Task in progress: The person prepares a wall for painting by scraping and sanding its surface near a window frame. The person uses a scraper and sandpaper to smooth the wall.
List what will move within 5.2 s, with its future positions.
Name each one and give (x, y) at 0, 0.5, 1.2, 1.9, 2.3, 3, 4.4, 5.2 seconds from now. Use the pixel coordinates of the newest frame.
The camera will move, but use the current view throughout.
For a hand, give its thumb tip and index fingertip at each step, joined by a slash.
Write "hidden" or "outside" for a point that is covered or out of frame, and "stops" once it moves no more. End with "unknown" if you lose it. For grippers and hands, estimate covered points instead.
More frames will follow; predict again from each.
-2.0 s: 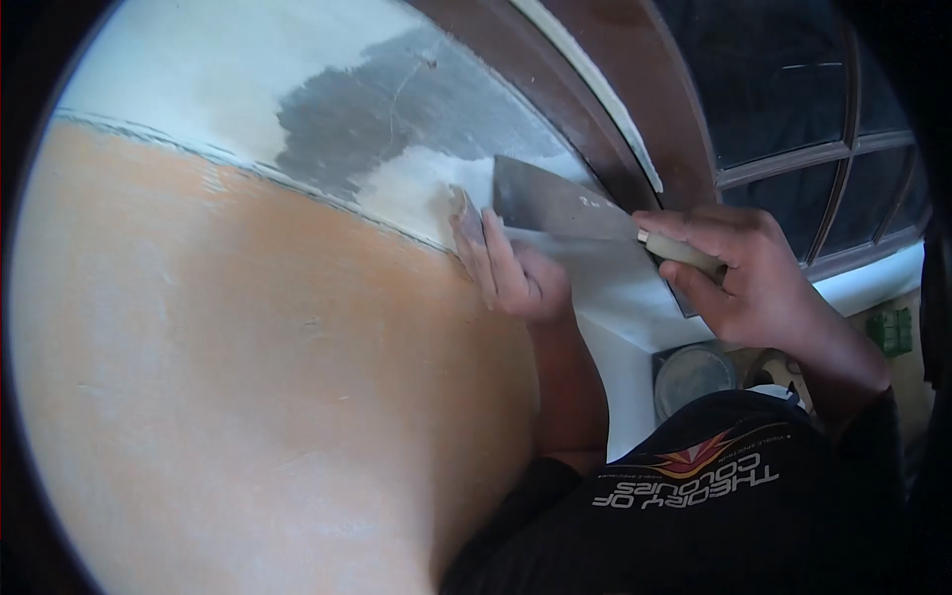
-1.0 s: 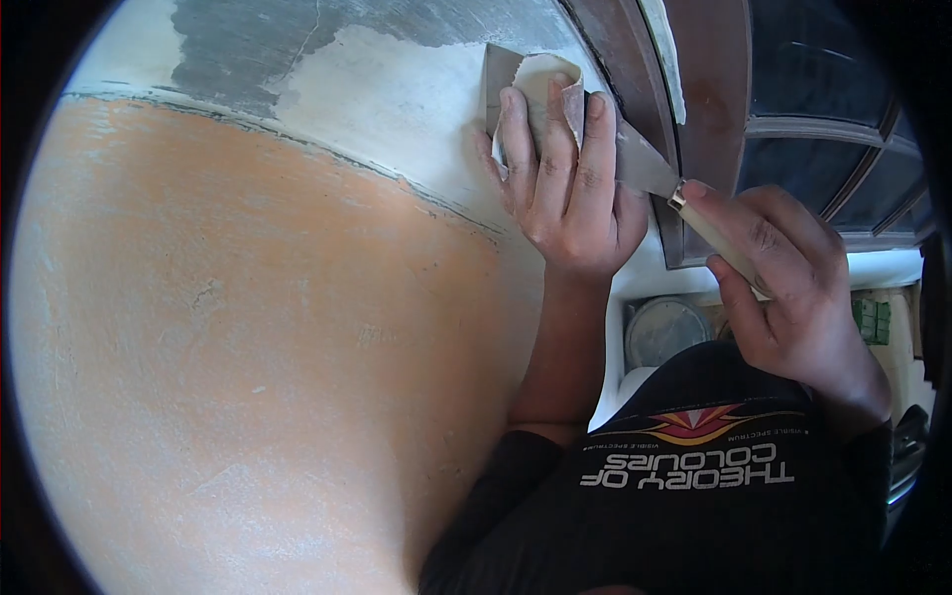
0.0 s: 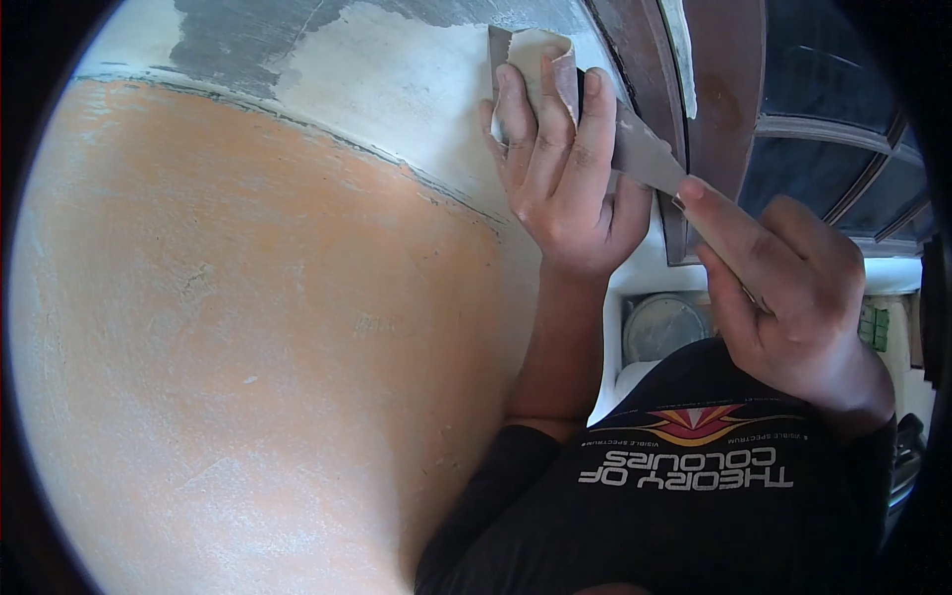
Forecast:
metal scraper with cream handle: (644, 156) (637, 151) (635, 153) (635, 145) (630, 141) (627, 144) (628, 145) (628, 136)
folded purple-brown sandpaper: (537, 77) (529, 75) (530, 73) (521, 71) (516, 68) (513, 70) (513, 65) (505, 68)
left hand: (612, 150)/(586, 68) (602, 153)/(580, 69) (599, 154)/(579, 66) (602, 151)/(576, 64) (600, 144)/(572, 59) (619, 144)/(581, 66) (606, 140)/(568, 62) (563, 152)/(542, 64)
right hand: (725, 258)/(693, 189) (726, 242)/(690, 173) (723, 243)/(682, 180) (727, 240)/(686, 174) (726, 237)/(683, 170) (732, 237)/(685, 167) (729, 237)/(689, 169) (732, 225)/(706, 158)

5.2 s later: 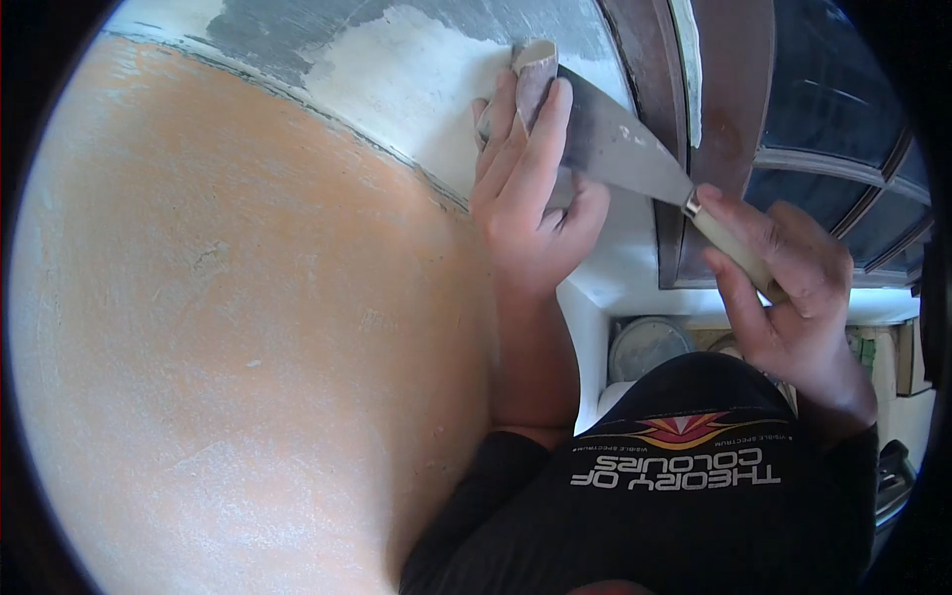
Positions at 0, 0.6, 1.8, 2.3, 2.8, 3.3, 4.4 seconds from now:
metal scraper with cream handle: (638, 159) (640, 180) (609, 159) (655, 105) (639, 129) (626, 122) (613, 152)
folded purple-brown sandpaper: (531, 86) (465, 112) (472, 115) (464, 118) (474, 114) (478, 117) (472, 111)
left hand: (575, 169)/(567, 86) (473, 123)/(428, 101) (473, 132)/(432, 137) (465, 132)/(416, 132) (490, 138)/(478, 106) (629, 144)/(505, 85) (564, 161)/(586, 102)
right hand: (726, 246)/(707, 184) (730, 271)/(719, 217) (732, 191)/(684, 158) (761, 211)/(736, 158) (734, 215)/(717, 160) (717, 227)/(694, 170) (677, 245)/(666, 193)

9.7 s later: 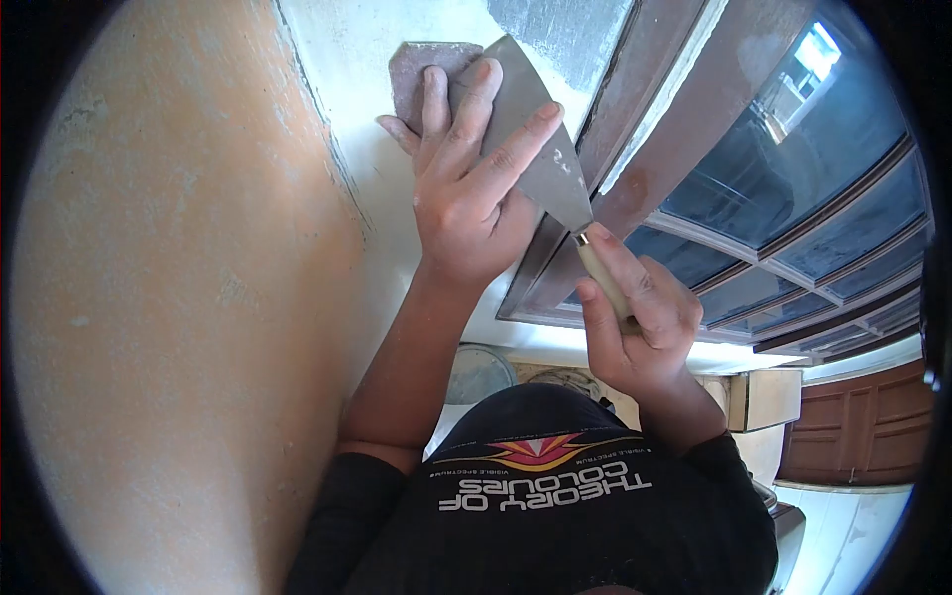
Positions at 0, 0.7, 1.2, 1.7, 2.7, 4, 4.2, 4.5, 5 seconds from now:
metal scraper with cream handle: (556, 174) (548, 159) (542, 157) (548, 161) (552, 159) (575, 174) (576, 184) (568, 190) (582, 197)
folded purple-brown sandpaper: (430, 83) (419, 72) (412, 66) (414, 68) (409, 65) (429, 84) (432, 89) (426, 84) (425, 83)
left hand: (495, 178)/(553, 113) (504, 150)/(554, 95) (497, 148)/(549, 93) (493, 155)/(556, 98) (493, 153)/(550, 88) (561, 170)/(549, 113) (574, 182)/(548, 120) (551, 166)/(552, 124) (515, 161)/(560, 135)
right hand: (589, 283)/(599, 225) (582, 272)/(592, 210) (579, 278)/(584, 216) (591, 278)/(596, 214) (598, 285)/(600, 217) (613, 296)/(626, 233) (607, 300)/(625, 238) (600, 318)/(610, 250) (612, 306)/(619, 244)

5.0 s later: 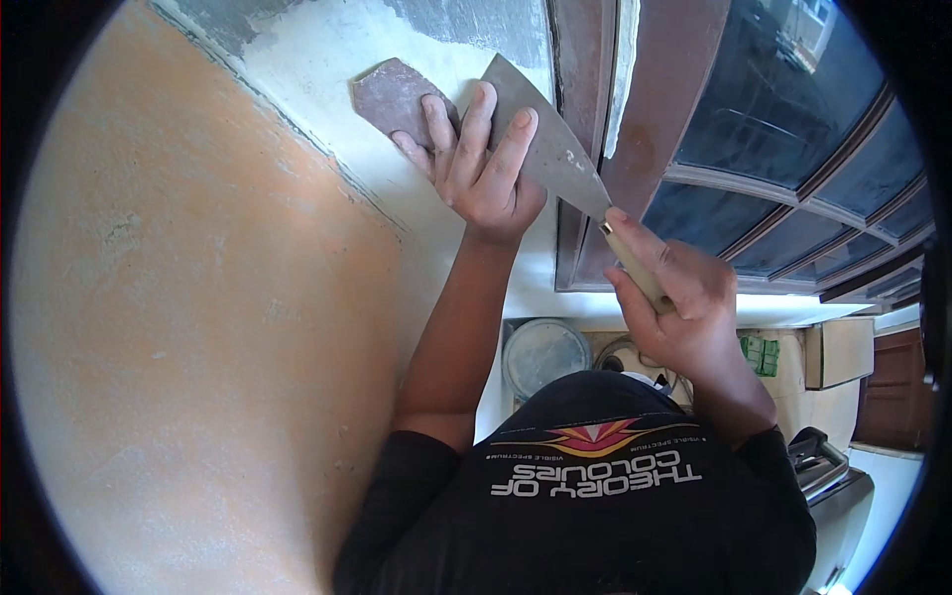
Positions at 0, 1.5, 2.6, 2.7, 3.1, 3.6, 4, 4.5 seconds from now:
metal scraper with cream handle: (571, 170) (566, 172) (586, 169) (582, 158) (581, 166) (610, 174) (580, 190) (581, 192)
left hand: (507, 147)/(536, 114) (543, 150)/(524, 105) (539, 144)/(529, 103) (536, 143)/(529, 98) (531, 148)/(526, 101) (530, 162)/(535, 104) (523, 156)/(547, 114) (542, 150)/(552, 116)
right hand: (625, 273)/(612, 211) (624, 277)/(614, 216) (650, 269)/(632, 211) (658, 261)/(647, 200) (653, 269)/(640, 209) (666, 265)/(667, 211) (625, 292)/(622, 230) (613, 284)/(615, 229)

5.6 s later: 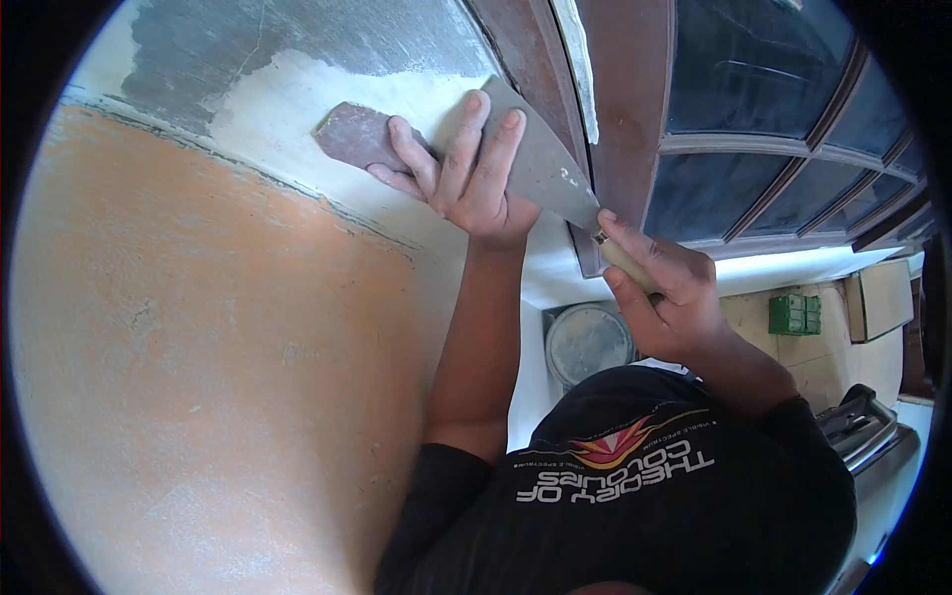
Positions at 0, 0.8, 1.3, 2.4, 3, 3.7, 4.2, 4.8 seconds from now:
metal scraper with cream handle: (562, 184) (573, 183) (573, 186) (571, 178) (567, 173) (575, 173) (648, 182) (686, 186)
left hand: (542, 151)/(513, 118) (523, 150)/(518, 120) (509, 152)/(520, 118) (530, 148)/(528, 115) (511, 144)/(520, 111) (507, 162)/(523, 111) (528, 173)/(501, 108) (533, 174)/(472, 117)
right hand: (616, 274)/(605, 213) (638, 275)/(621, 218) (633, 278)/(619, 218) (632, 277)/(623, 216) (637, 272)/(625, 212) (631, 264)/(622, 208) (709, 272)/(700, 218) (693, 247)/(710, 192)

